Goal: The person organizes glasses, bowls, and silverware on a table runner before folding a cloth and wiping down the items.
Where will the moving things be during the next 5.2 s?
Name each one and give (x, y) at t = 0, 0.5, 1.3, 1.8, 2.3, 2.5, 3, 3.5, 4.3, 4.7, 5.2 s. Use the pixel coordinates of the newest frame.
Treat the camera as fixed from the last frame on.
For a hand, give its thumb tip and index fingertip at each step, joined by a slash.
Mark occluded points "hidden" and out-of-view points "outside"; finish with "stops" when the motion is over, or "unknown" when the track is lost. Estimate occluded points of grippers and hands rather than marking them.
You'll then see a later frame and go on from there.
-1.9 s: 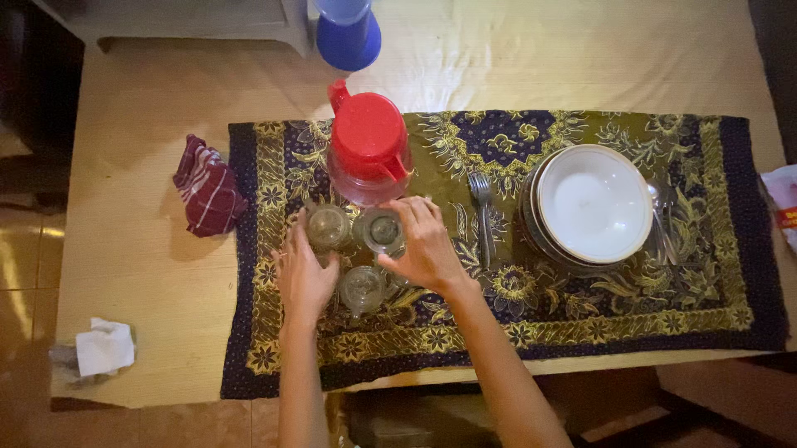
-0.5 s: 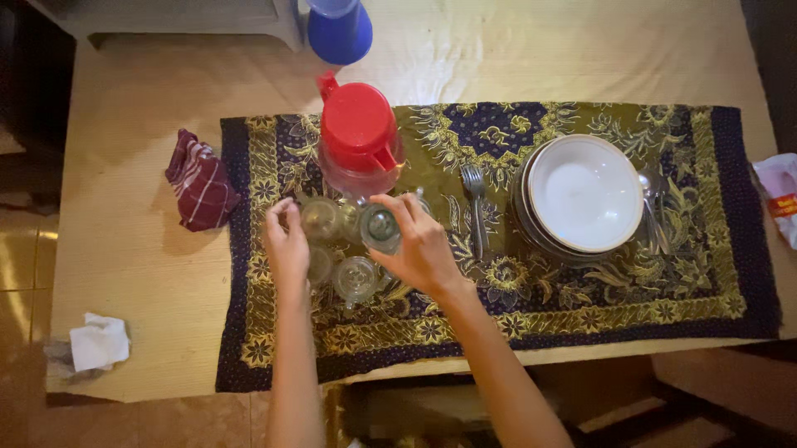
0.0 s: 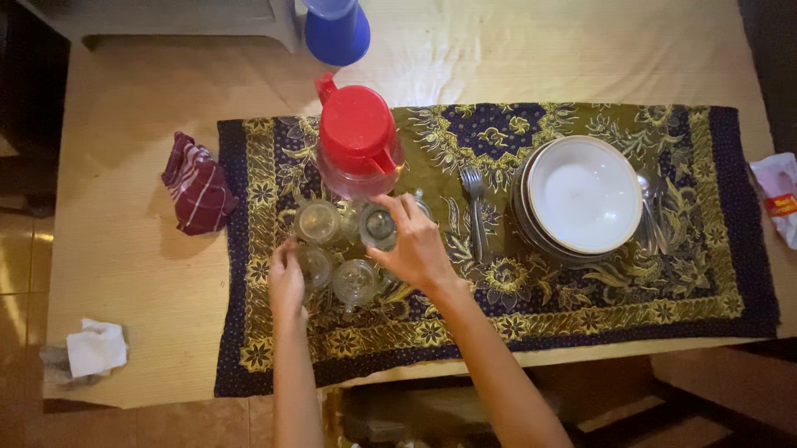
small greenish drinking glass: (379, 227) (363, 233) (378, 235) stops
pink and white baby wipes pack: (778, 198) (778, 198) (778, 198) (778, 198) (778, 198) (778, 198) (778, 198) (778, 198) (655, 179) (478, 240) (314, 340)
left hand: (290, 247)/(293, 241) (297, 249)/(296, 235) (324, 250)/(354, 250) (477, 303)/(488, 279) (642, 294)/(617, 265) (716, 273)/(695, 250) (778, 244)/(772, 236) (764, 238)/(761, 234) (748, 203)/(730, 201) (513, 285)/(508, 271) (310, 402)/(309, 381)
right hand: (370, 250)/(376, 199) (359, 259)/(363, 209) (389, 256)/(396, 229) (521, 305)/(515, 282) (687, 299)/(669, 279) (738, 282)/(709, 272) outside/(783, 266) outside (762, 244)/(739, 213) (635, 281)/(583, 254) (392, 348)/(353, 350)

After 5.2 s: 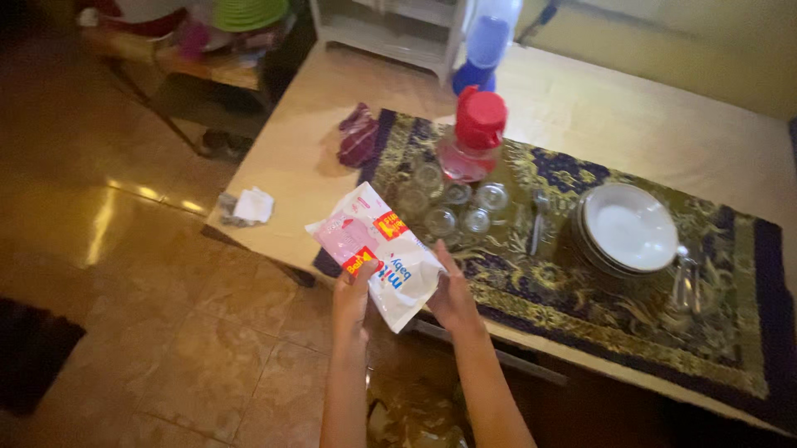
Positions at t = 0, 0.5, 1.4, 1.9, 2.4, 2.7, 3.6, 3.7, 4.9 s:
pink and white baby wipes pack: (376, 251) (286, 228) (218, 117) (192, 88) (190, 69) (194, 52) (195, 43) (196, 42) (194, 11)
left hand: (373, 264)/(373, 258) (277, 236)/(282, 231) (185, 138)/(196, 144) (153, 105)/(163, 109) (154, 85)/(164, 88) (161, 67)/(168, 69) (164, 46)/(162, 48) (165, 45)/(159, 44) outside
right hand: (443, 244)/(411, 247) (304, 224)/(301, 219) (218, 114)/(225, 111) (182, 84)/(201, 84) (180, 66)/(200, 65) (188, 48)/(206, 45) (195, 48)/(212, 36) (195, 47)/(211, 37) outside

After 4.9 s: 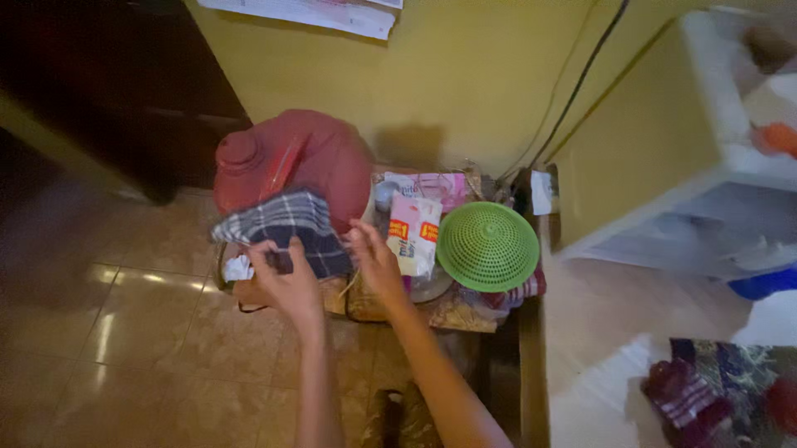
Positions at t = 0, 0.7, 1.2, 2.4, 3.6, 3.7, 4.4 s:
navy plaid cloth: (286, 231) (451, 402) outside outside outside outside outside
left hand: (293, 239)/(281, 247) (421, 382)/(404, 354) outside/(510, 413) outside outside outside outside
right hand: (357, 233)/(351, 223) (470, 376)/(459, 357) outside outside outside outside outside

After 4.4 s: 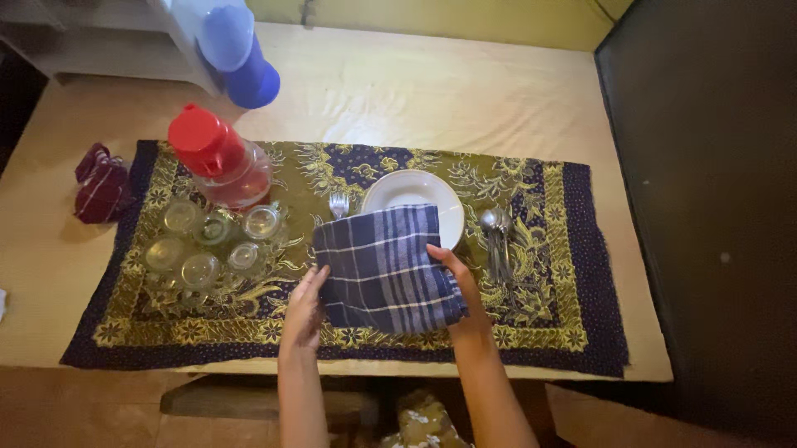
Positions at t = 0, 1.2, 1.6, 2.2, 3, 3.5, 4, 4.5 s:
navy plaid cloth: (386, 270) (592, 303) (598, 274) (604, 267) (614, 285) (606, 283) (597, 275) (598, 278)
left hand: (324, 269)/(321, 263) (548, 285)/(541, 278) (555, 265)/(540, 251) (575, 242)/(570, 232) (570, 315)/(576, 313) (564, 255)/(558, 258) (564, 277)/(546, 257) (572, 319)/(585, 288)
right hand: (431, 247)/(417, 239) (640, 312)/(637, 304) (639, 278)/(658, 269) (612, 257)/(612, 239) (639, 342)/(642, 330) (645, 278)/(646, 272) (624, 290)/(627, 277) (605, 328)/(608, 300)

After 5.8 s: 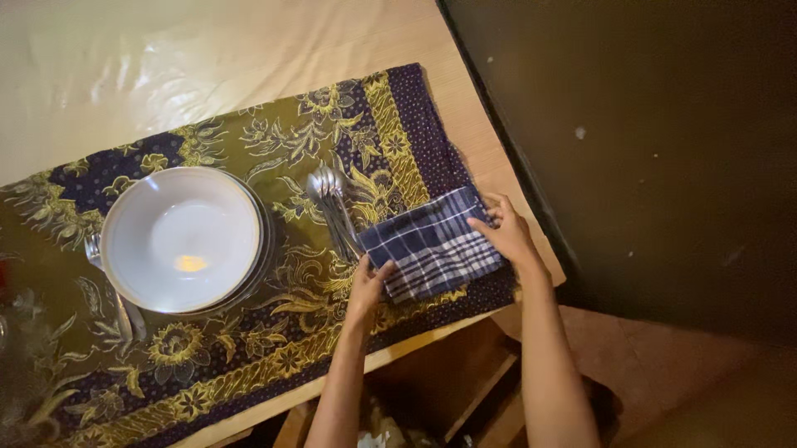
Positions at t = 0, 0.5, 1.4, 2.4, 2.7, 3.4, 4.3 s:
navy plaid cloth: (430, 245) (386, 254) (407, 196) (393, 185) (402, 180) (406, 181) (401, 173)
left hand: (390, 264)/(382, 252) (361, 251)/(392, 261) (391, 209)/(387, 194) (370, 167)/(385, 173) (385, 173)/(381, 173) (382, 198)/(364, 166) (402, 183)/(380, 158)
right hand: (470, 222)/(486, 193) (393, 259)/(391, 217) (425, 185)/(429, 172) (409, 167)/(415, 173) (423, 161)/(431, 161) (420, 170)/(434, 151) (405, 178)/(403, 151)

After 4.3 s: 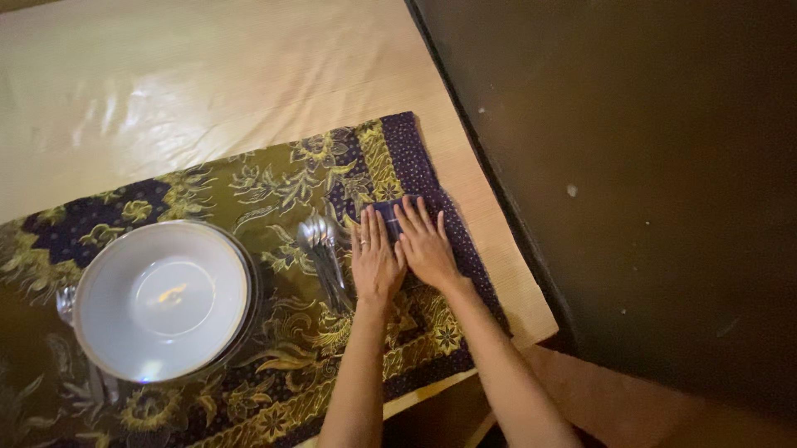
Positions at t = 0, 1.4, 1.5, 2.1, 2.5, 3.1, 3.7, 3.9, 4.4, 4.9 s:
bunch of metal spoons: (325, 259) (325, 259) (319, 250) (324, 247) (311, 257) (307, 263) (307, 263) (307, 263) (307, 263) hidden
left hand: (398, 238)/(375, 211) (323, 291)/(312, 281) (304, 288)/(290, 277) (321, 296)/(310, 279) (233, 348)/(263, 355) outside outside outside outside outside
right hand: (401, 234)/(399, 205) (347, 265)/(350, 246) (326, 280)/(329, 267) (322, 285)/(334, 284) (285, 308)/(292, 312) outside outside outside outside outside

